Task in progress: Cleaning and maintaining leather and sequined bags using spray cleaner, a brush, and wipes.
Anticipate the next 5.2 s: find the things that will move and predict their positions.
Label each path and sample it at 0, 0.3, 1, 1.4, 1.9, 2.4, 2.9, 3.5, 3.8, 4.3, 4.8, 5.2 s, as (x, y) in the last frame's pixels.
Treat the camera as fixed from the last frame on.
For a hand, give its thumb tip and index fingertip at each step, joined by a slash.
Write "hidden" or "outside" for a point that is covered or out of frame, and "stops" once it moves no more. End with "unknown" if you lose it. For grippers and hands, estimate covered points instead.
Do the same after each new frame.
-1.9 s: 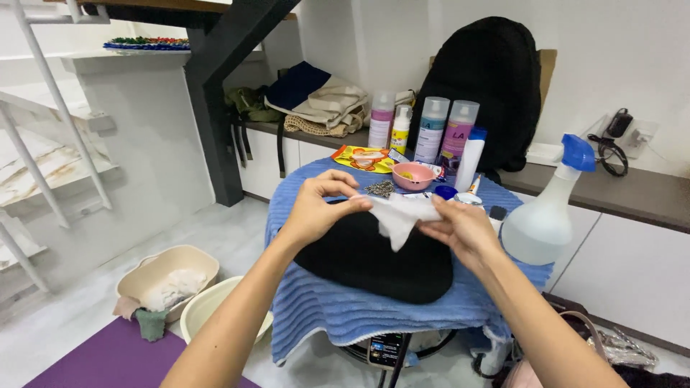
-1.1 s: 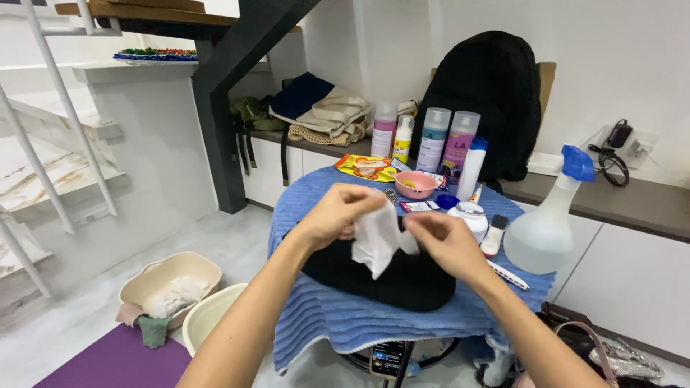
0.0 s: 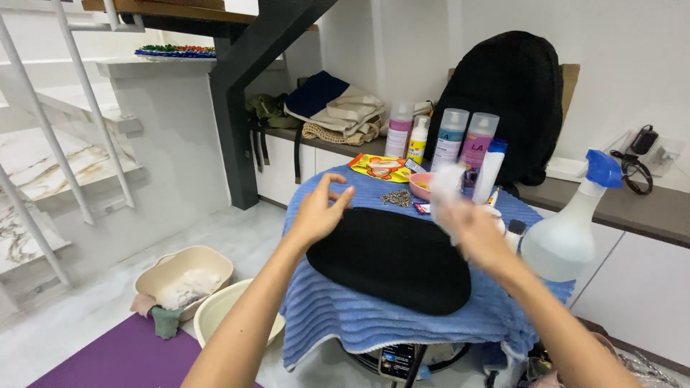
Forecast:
white wipe: (446, 192) (411, 264) (407, 268) (393, 254) (439, 239) (423, 259) (399, 234) (415, 234) (376, 234) (387, 237) (360, 261) (390, 229)
left hand: (355, 190)/(347, 184) (353, 211)/(345, 198) (351, 221)/(345, 209) (349, 221)/(345, 209) (350, 222)/(344, 210) (348, 223)/(343, 211) (346, 220)/(341, 211) (346, 218)/(341, 212) (344, 206)/(339, 213) (338, 202)/(335, 214) (326, 194)/(331, 210) (312, 226)/(311, 184)
right hand: (443, 213)/(439, 223) (396, 321)/(386, 268) (399, 303)/(393, 268) (380, 295)/(378, 254) (412, 272)/(432, 244) (413, 279)/(420, 263) (364, 265)/(385, 238) (387, 256)/(405, 237) (340, 263)/(356, 238) (366, 259)/(376, 239) (349, 296)/(343, 263) (362, 248)/(371, 224)

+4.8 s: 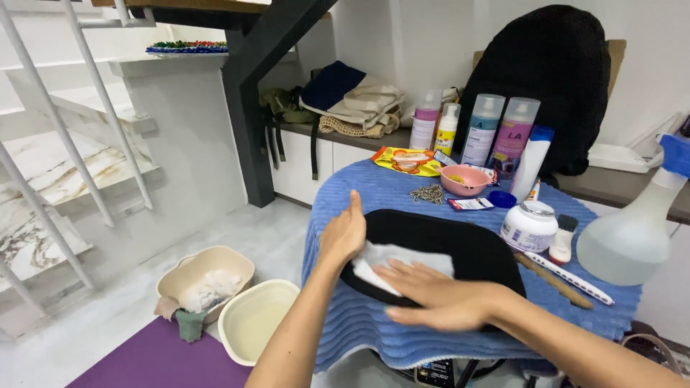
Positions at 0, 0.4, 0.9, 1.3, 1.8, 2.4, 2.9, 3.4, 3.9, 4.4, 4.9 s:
white wipe: (397, 265) (425, 228) (382, 269) (404, 228) (355, 292) (351, 274) (356, 269) (388, 284) (520, 246) (423, 258) (488, 264)
flat black zippered pouch: (431, 264) (425, 269) (429, 262) (418, 269) (427, 264) (427, 263) (429, 261) (427, 262) (433, 263) (476, 260) (447, 266)
left hand: (355, 193)/(358, 209) (339, 226)/(336, 181) (334, 225)/(335, 186) (335, 230)/(331, 193) (336, 230)/(334, 196) (335, 230)/(334, 194) (336, 230)/(341, 199) (334, 229)/(339, 199) (373, 277)/(388, 267) (412, 259)/(411, 258) (422, 261)/(417, 257)
right hand: (389, 306)/(376, 267) (396, 251)/(402, 223) (378, 324)/(367, 276) (373, 255)/(384, 229) (362, 349)/(338, 310) (362, 313)/(339, 270) (346, 317)/(334, 271) (387, 325)/(393, 319) (589, 222)/(533, 224) (422, 248)/(424, 234) (498, 251)/(498, 256)

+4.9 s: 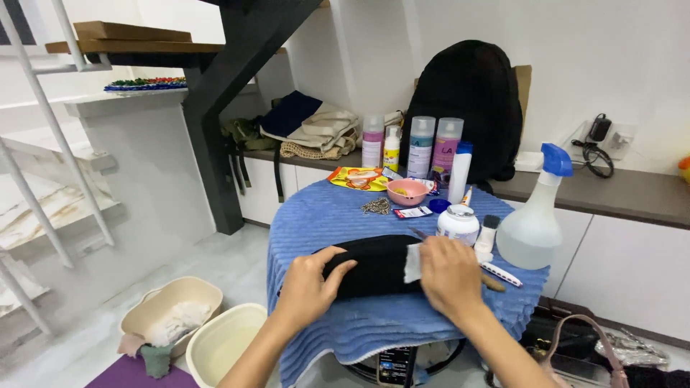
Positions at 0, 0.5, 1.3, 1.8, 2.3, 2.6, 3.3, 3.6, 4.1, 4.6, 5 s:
white wipe: (415, 262) (361, 287) (459, 263) (442, 276) (380, 259) (378, 263) (447, 233) (468, 228) (447, 223) (366, 228) (373, 231)
flat black zippered pouch: (375, 266) (373, 266) (355, 270) (338, 272) (317, 274) (324, 282) (326, 191) (353, 209) (362, 277) (366, 281) (370, 282)
left hand: (353, 263)/(351, 261) (342, 290)/(346, 284) (289, 280)/(309, 264) (365, 315)/(392, 279) (341, 302)/(332, 306) (343, 304)/(348, 286) (242, 192)/(260, 183) (257, 193)/(273, 183) (317, 231)/(285, 204) (301, 234)/(314, 230) (297, 237)/(313, 234)
right hand: (420, 249)/(424, 255) (358, 273)/(363, 276) (485, 224)/(461, 239) (455, 260)/(462, 258) (362, 274)/(353, 267) (389, 248)/(393, 269) (462, 228)/(447, 217) (479, 230)/(457, 216) (444, 204)/(456, 193) (328, 250)/(337, 235) (341, 251)/(361, 235)

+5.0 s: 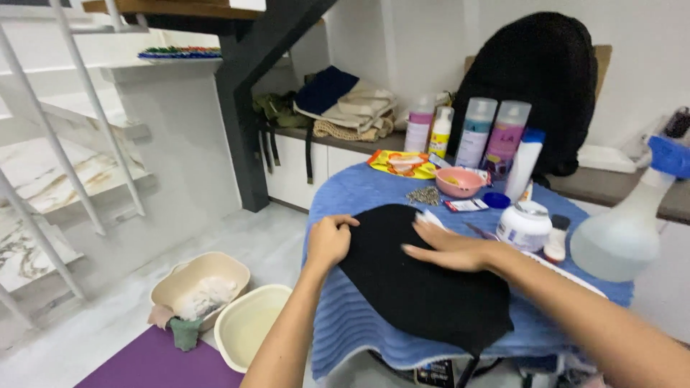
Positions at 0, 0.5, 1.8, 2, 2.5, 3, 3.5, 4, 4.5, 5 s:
white wipe: (433, 223) (437, 255) (410, 296) (465, 312) (529, 271) (457, 245) (454, 255) (451, 263) (506, 257) (473, 271)
flat black zippered pouch: (420, 278) (419, 277) (416, 266) (413, 272) (425, 285) (405, 263) (408, 260) stops
left hand: (342, 223)/(358, 221) (337, 222)/(348, 216) (336, 220)/(345, 211) (338, 220)/(348, 213) (463, 375)/(473, 314) (446, 270)/(446, 253) (438, 273)/(431, 262) (423, 275)/(415, 269) (420, 273)/(426, 276) (420, 276)/(426, 274)
right hand: (399, 244)/(414, 226) (419, 290)/(412, 261) (400, 358)/(367, 338) (486, 341)/(450, 343) (541, 280)/(532, 251) (464, 265)/(456, 250) (458, 232)/(471, 267) (437, 275)/(421, 267) (527, 270)/(512, 261) (504, 297)/(476, 283)

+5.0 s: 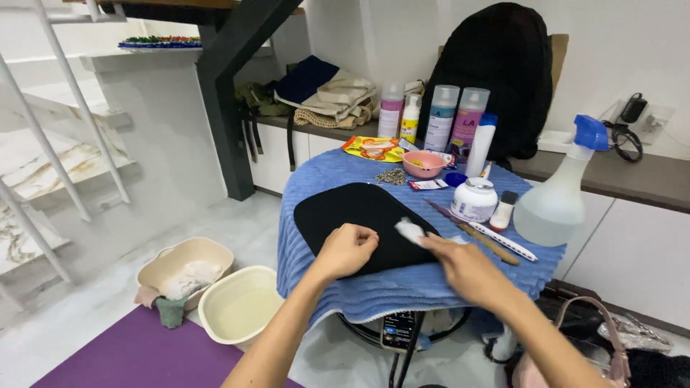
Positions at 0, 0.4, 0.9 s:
white wipe: (416, 233) (464, 222) (402, 234)
left hand: (372, 239)/(379, 239) (394, 256)/(412, 249) (400, 279)/(402, 261)
right hand: (440, 253)/(419, 243) (474, 222)/(472, 213) (431, 263)/(419, 256)

